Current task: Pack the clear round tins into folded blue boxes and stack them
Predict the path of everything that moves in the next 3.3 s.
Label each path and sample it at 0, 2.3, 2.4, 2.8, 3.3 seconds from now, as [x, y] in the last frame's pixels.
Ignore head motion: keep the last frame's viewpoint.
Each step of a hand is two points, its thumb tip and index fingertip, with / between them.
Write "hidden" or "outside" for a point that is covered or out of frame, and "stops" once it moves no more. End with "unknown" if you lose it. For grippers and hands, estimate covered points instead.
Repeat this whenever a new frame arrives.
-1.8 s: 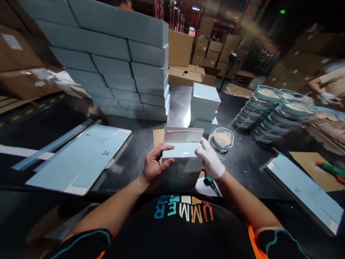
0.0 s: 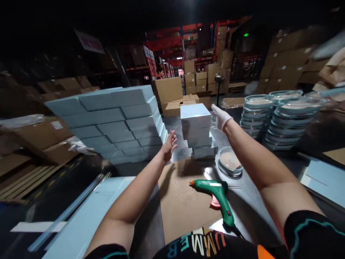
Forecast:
light blue folding box: [94, 212] [105, 208] [142, 202] [167, 212] [179, 199]
left hand: [171, 129]/[174, 131] [99, 179]/[93, 180] unknown
right hand: [205, 106]/[205, 111] [178, 223]/[172, 206] [175, 194]/[171, 177] unknown

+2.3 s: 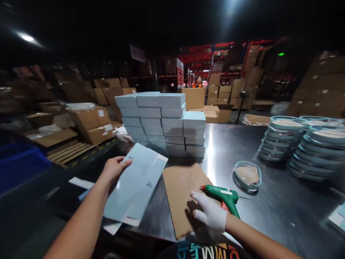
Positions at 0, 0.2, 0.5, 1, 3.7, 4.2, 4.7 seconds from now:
light blue folding box: [136, 183] [169, 184] [192, 195] [202, 187] [208, 196] [206, 200] [188, 148]
right hand: [191, 215]/[186, 199] [195, 187]/[189, 173] unknown

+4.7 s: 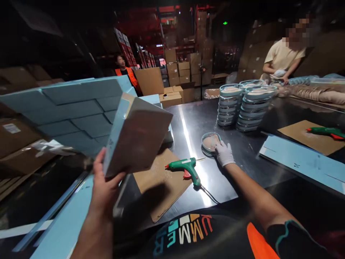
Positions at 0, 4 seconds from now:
light blue folding box: [137, 137] [169, 175]
left hand: [128, 166]/[103, 149] [158, 176]/[157, 167]
right hand: [213, 147]/[211, 147] [188, 151]/[186, 150]

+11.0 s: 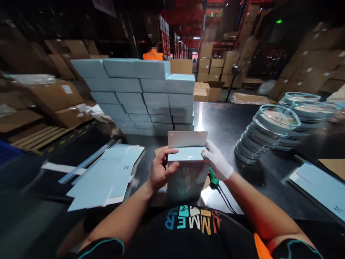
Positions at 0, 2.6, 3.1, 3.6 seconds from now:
light blue folding box: [187, 167] [222, 145] [193, 171] [190, 174]
clear round tin: [277, 120] hidden [259, 174] [193, 167]
left hand: [179, 162]/[176, 153] [210, 162]/[211, 161] [187, 180]/[178, 159] [178, 179]/[176, 169]
right hand: [199, 149]/[195, 142] [257, 146]/[252, 144] [273, 156]/[257, 158] [204, 186]/[212, 161]

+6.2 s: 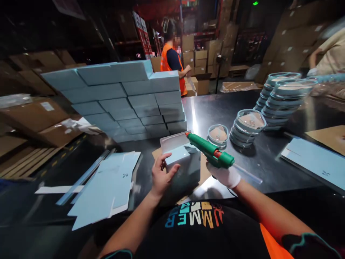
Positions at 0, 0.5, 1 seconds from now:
light blue folding box: [181, 164] [180, 167] [189, 174]
green glue gun: hidden [208, 163] [216, 155]
left hand: [178, 164]/[170, 156] [169, 163]/[164, 156] [180, 175]/[175, 166]

